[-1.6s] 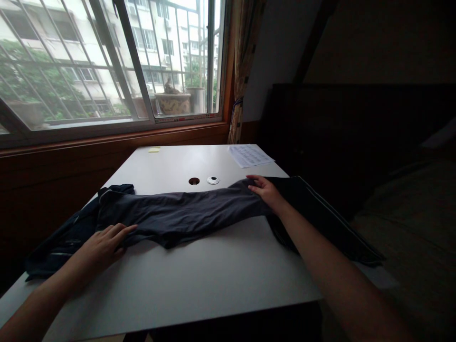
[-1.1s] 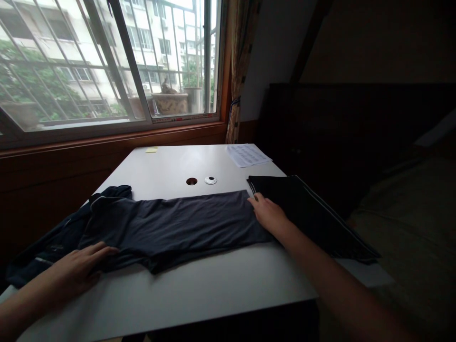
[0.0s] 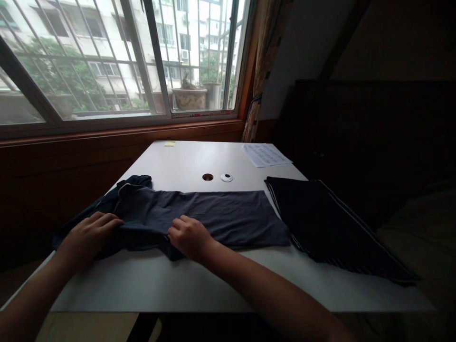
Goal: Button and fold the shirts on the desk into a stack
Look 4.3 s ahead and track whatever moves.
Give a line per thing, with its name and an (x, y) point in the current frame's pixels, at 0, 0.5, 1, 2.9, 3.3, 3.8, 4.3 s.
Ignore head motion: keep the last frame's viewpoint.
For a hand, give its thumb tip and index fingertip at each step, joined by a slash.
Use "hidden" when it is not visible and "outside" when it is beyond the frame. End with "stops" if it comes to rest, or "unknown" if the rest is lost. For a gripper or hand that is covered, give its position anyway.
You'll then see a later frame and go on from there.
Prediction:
left hand: (112, 230)/(123, 224) (107, 245)/(121, 237) (128, 245)/(132, 242) unknown
right hand: (170, 236)/(175, 238) (182, 252)/(177, 244) (249, 238)/(247, 241) (257, 195)/(256, 191) (263, 195)/(263, 194) (264, 187)/(262, 187) (262, 189)/(263, 183)

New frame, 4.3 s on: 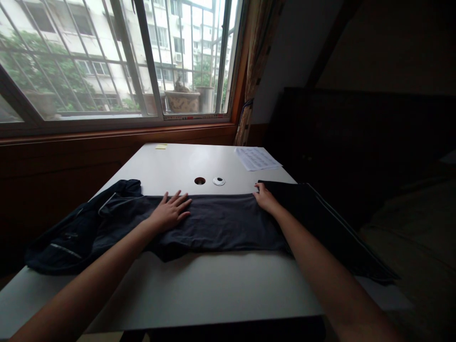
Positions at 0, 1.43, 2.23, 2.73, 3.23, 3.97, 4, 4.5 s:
dark gray garment: (191, 224) (176, 222) (236, 233) (216, 229) (199, 229) stops
left hand: (189, 213)/(192, 201) (224, 213)/(223, 208) (273, 180)/(276, 182) (227, 160)/(225, 158) (171, 194)/(170, 189) (194, 230)/(200, 211) (194, 232)/(200, 214) (160, 262)/(175, 256)
right hand: (253, 193)/(255, 186) (241, 236)/(239, 212) (327, 208)/(333, 204) (244, 213)/(241, 205) (150, 272)/(147, 260) (230, 277)/(219, 249) (230, 278)/(219, 250) (245, 268)/(238, 255)

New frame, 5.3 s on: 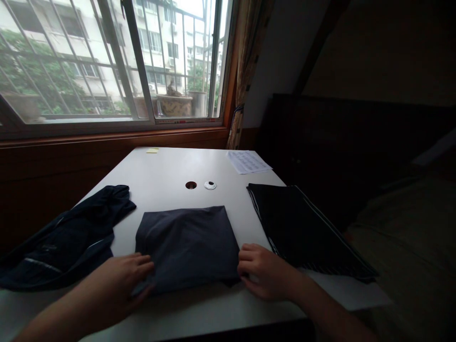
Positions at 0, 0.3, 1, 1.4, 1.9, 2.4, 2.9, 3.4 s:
dark gray garment: (187, 248) (187, 250) (186, 249) (184, 251) (184, 255) (195, 263) (207, 259) (228, 251)
left hand: (148, 278)/(154, 279) (184, 221)/(187, 207) (160, 221)/(154, 210) (172, 217)/(172, 208) (168, 229)/(167, 227) (188, 214)/(188, 208) (214, 210)/(209, 205) (227, 202)/(224, 191)
right hand: (244, 274)/(243, 278) (214, 225)/(208, 216) (226, 227)/(230, 213) (228, 271)/(226, 252) (242, 253)/(240, 255) (238, 227)/(242, 219) (249, 216)/(251, 214) (264, 206)/(266, 203)

